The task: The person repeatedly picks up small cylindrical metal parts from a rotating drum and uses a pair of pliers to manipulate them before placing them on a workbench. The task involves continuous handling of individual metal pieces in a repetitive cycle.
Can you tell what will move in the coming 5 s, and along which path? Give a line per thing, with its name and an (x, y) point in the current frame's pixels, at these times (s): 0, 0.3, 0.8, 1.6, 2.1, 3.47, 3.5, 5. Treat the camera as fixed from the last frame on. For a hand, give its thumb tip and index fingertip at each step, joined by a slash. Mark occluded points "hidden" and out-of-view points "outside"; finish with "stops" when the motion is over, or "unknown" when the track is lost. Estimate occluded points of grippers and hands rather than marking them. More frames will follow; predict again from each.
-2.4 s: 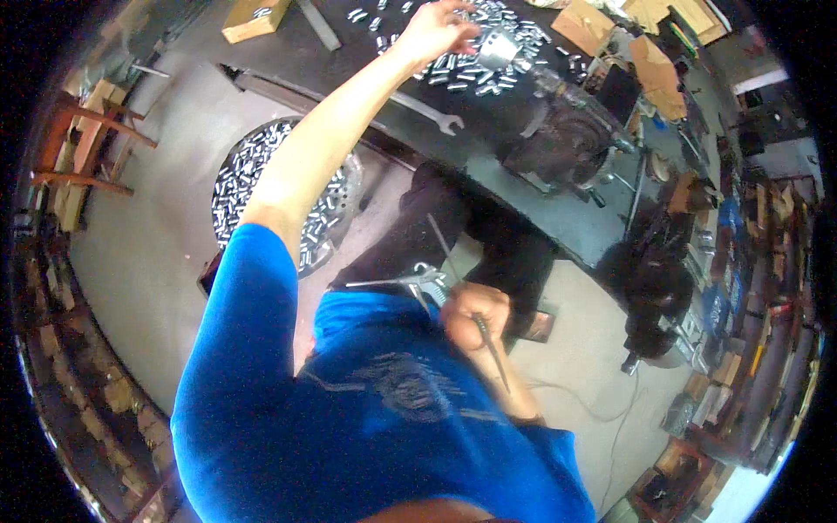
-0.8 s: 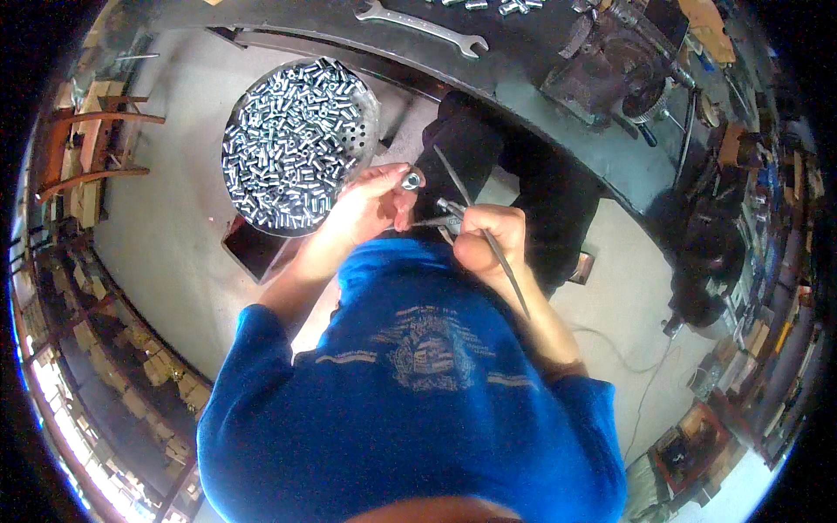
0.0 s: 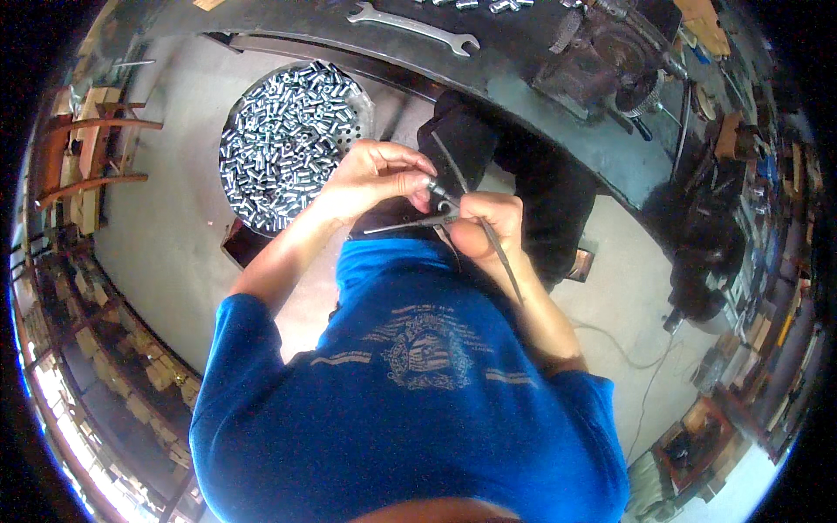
long thin metal file: (481, 218) (478, 225) (494, 215) (497, 263) (493, 290) (493, 276) (494, 275) (511, 250)
silver air blow gun: (445, 220) (445, 220) (445, 220) (469, 287) (445, 292) (446, 284) (445, 281) (463, 228)
small cylindrical metal part: (432, 184) (433, 197) (420, 170) (431, 203) (375, 192) (391, 211) (388, 206) (438, 156)
left hand: (426, 179)/(434, 176) (431, 187)/(436, 192) (408, 162)/(419, 163) (423, 186)/(430, 198) (374, 176)/(381, 189) (388, 192)/(392, 203) (385, 190)/(389, 201) (431, 139)/(449, 157)
right hand: (441, 227)/(479, 228) (440, 235)/(476, 233) (462, 219)/(484, 232) (486, 275)/(501, 286) (477, 298)/(479, 298) (472, 279)/(488, 289) (474, 280)/(489, 289) (477, 244)/(499, 248)

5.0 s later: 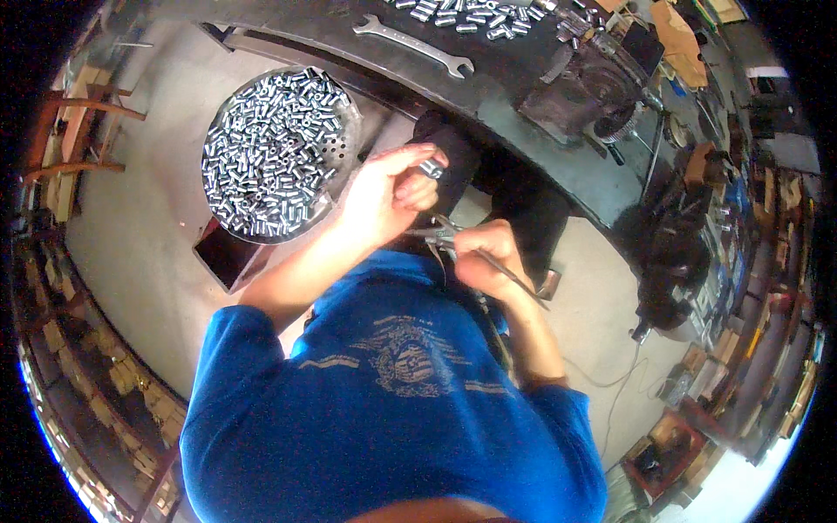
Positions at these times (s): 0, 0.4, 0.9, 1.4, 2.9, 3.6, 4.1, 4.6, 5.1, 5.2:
long thin metal file: (492, 261) (496, 240) (489, 239) (502, 237) (519, 248) (477, 244) (473, 246) (481, 236) (500, 241) (501, 241)
short metal deburring bit: hidden (465, 215) (461, 217) (469, 217) (485, 227) (455, 222) (448, 223) hidden hidden hidden
small cylindrical metal part: (432, 169) (451, 202) (447, 205) (424, 176) (465, 33) hidden hidden hidden hidden hidden
left hand: (427, 152)/(442, 170) (447, 194)/(456, 200) (444, 189)/(453, 201) (436, 190)/(439, 179) (458, 40)/(463, 25) (451, 201)/(425, 220) (421, 178)/(421, 174) (454, 216)/(458, 221) (448, 225)/(455, 222) (440, 214)/(446, 212)
right hand: (459, 255)/(480, 259) (466, 250)/(486, 254) (456, 242)/(481, 253) (472, 238)/(490, 255) (495, 250)/(514, 263) (442, 256)/(471, 255) (441, 258)/(474, 258) (457, 244)/(478, 256) (465, 239)/(478, 256) (471, 239)/(483, 255)

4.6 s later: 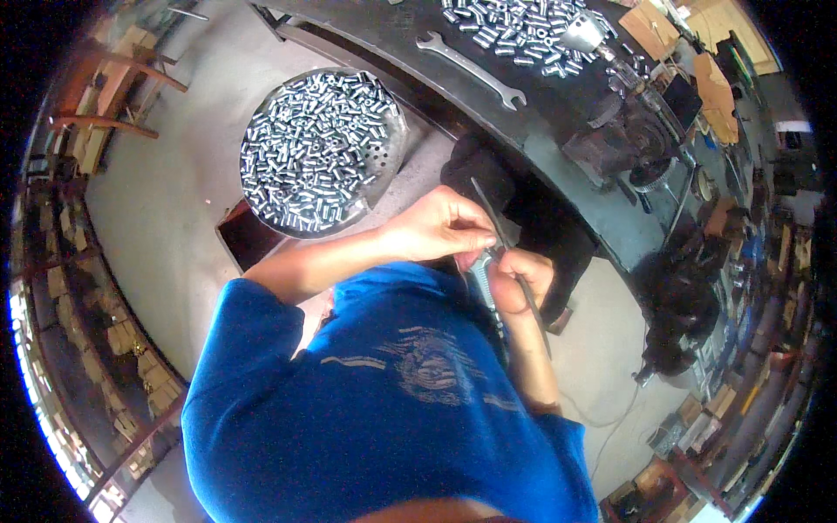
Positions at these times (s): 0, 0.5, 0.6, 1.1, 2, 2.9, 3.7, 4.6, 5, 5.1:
long thin metal file: (513, 264) (529, 272) (530, 272) (517, 266) (511, 266) (520, 266) (503, 273) (672, 161) (665, 155) (666, 157)
short metal deburring bit: hidden hidden hidden hidden (481, 239) (487, 243) (464, 240) (672, 138) (660, 137) (661, 138)
small cylindrical metal part: hidden hidden hidden hidden (451, 215) (470, 218) (462, 205) (472, 65) (475, 46) (479, 44)
left hand: (492, 241)/(494, 246) (485, 249)/(491, 247) (479, 237)/(484, 236) (372, 156)/(379, 141) (442, 200)/(456, 207) (476, 230)/(480, 220) (451, 210)/(464, 197) (475, 73)/(474, 59) (476, 56)/(474, 43) (481, 54)/(477, 41)
right hand: (489, 268)/(507, 282) (497, 264)/(507, 282) (502, 265)/(512, 282) (499, 265)/(506, 283) (482, 268)/(503, 276) (489, 254)/(504, 276) (473, 267)/(496, 274) (664, 157)/(670, 161) (652, 153)/(659, 154) (652, 155)/(659, 156)

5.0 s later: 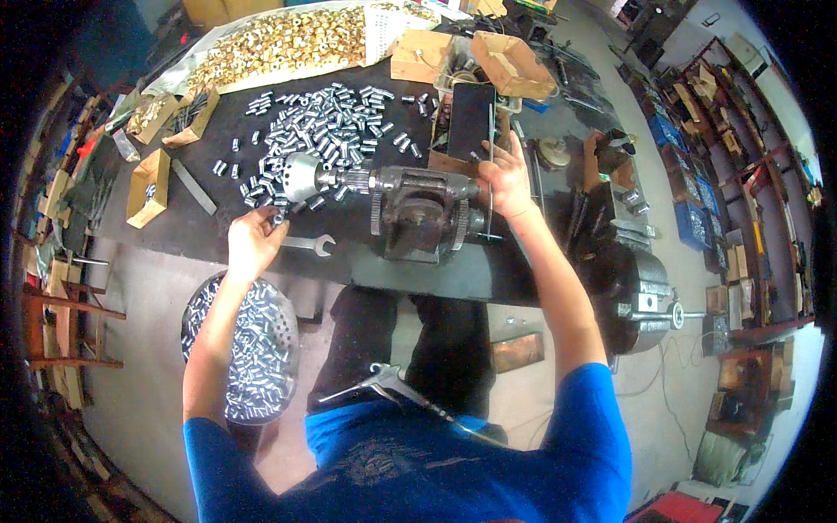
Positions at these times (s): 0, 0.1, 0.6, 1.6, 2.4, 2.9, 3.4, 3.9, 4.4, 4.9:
long thin metal file: (492, 170) (494, 170) (509, 180) (450, 392) (394, 403) (370, 392) (373, 387) (373, 378) (397, 371) (387, 397)
short metal deburring bit: (476, 158) (478, 158) (494, 162) (438, 398) (376, 391) (343, 386) (345, 381) (354, 374) (368, 371) (360, 402)
small cylindrical metal part: (279, 217) (280, 213) (281, 171) hidden hidden hidden hidden hidden hidden hidden
small cylindrical metal part: hidden hidden hidden (246, 347) (294, 355) (329, 378) (336, 374) (340, 371) (307, 346) (311, 346)
left hand: (284, 225)/(277, 214) (286, 222)/(278, 210) (282, 180)/(284, 163) (252, 351)/(251, 347) (295, 366)/(293, 351) (331, 390)/(333, 371) (334, 371)/(336, 382) (338, 365)/(345, 367) (320, 353)/(317, 343) (310, 351)/(308, 337)
right hand: (479, 180)/(485, 174) (480, 181)/(487, 176) (493, 186)/(504, 183) (446, 434)/(464, 414) (376, 425)/(408, 412) (349, 422)/(379, 393) (348, 406)/(380, 392) (352, 391)/(375, 388) (381, 382)/(404, 389) (370, 420)/(397, 412)

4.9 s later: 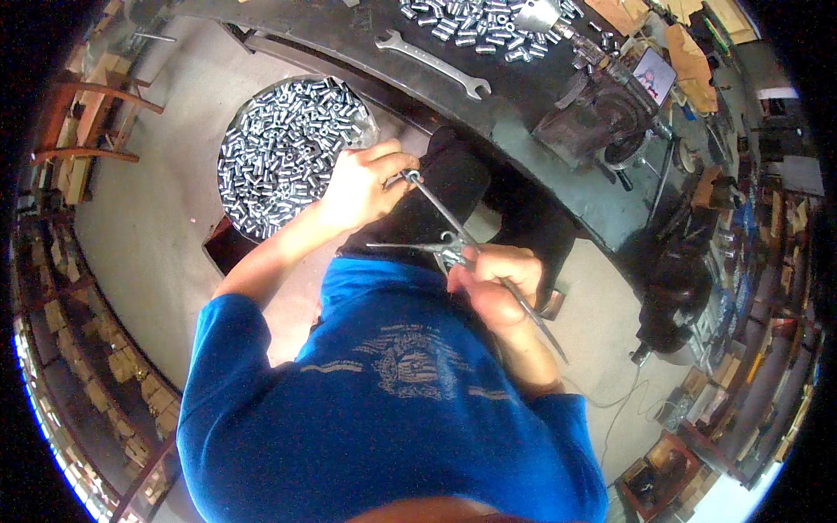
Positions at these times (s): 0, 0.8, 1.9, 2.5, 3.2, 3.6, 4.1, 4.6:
long thin metal file: (494, 267) (514, 265) (477, 265) (478, 254) (484, 252) (469, 248) (487, 275) (481, 239)
short metal deburring bit: (458, 259) hidden hidden (439, 235) (449, 233) (447, 246) (444, 264) (450, 234)
small cylindrical metal part: (409, 177) (469, 59) hidden hidden hidden hidden hidden hidden
small cylindrical metal part: hidden hidden hidden (376, 176) (438, 223) (435, 223) (405, 194) (398, 166)
left hand: (404, 182)/(413, 165) (472, 68)/(471, 50) (334, 155)/(322, 152) (378, 189)/(379, 171) (435, 227)/(445, 220) (434, 224)/(440, 219) (404, 199)/(410, 184) (396, 172)/(400, 158)
right hand: (465, 284)/(490, 289) (489, 266)/(504, 285) (455, 265)/(472, 286) (448, 259)/(472, 270) (446, 251)/(467, 260) (437, 252)/(459, 260) (458, 288)/(483, 295) (458, 260)/(478, 269)

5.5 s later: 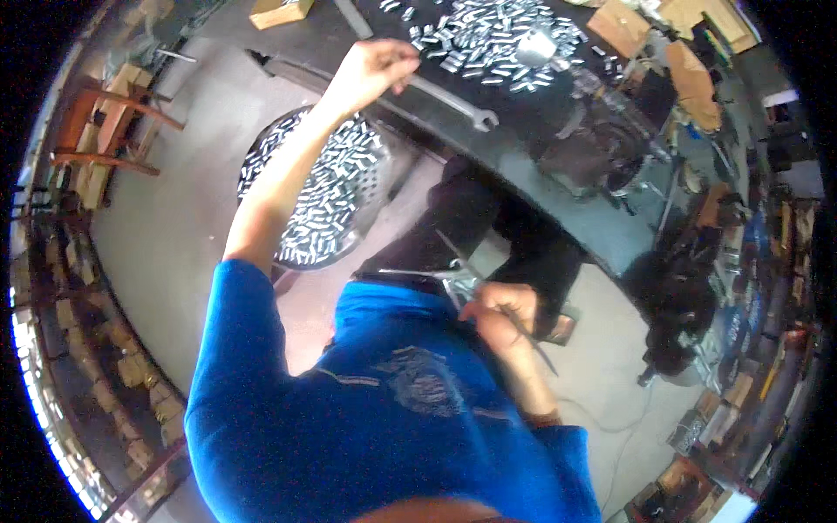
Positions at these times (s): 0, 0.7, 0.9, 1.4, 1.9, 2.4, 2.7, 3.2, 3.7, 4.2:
long thin metal file: (500, 303) (483, 305) (485, 308) (487, 278) (479, 284) (494, 303) (488, 301) (490, 267) (514, 273) (493, 272)
short metal deburring bit: hidden hidden hidden (452, 259) (454, 264) (453, 293) (450, 291) (463, 263) (480, 258) hidden
small cylindrical metal part: hidden hidden (363, 179) (428, 244) (440, 255) (411, 213) (413, 217) (417, 196) hidden hidden
left hand: (410, 61)/(413, 50) (350, 186)/(351, 179) (362, 189)/(365, 177) (422, 251)/(435, 235) (441, 251)/(443, 253) (409, 219)/(416, 206) (412, 226)/(417, 214) (413, 202)/(422, 190) (473, 35)/(475, 14) (461, 240)/(459, 261)
right hand: (473, 309)/(494, 318) (459, 310)/(476, 324) (462, 315)/(480, 324) (459, 280)/(486, 292) (441, 297)/(477, 291) (463, 315)/(491, 322) (465, 309)/(487, 323) (475, 282)/(491, 297) (487, 274)/(507, 292) (453, 260)/(468, 278)

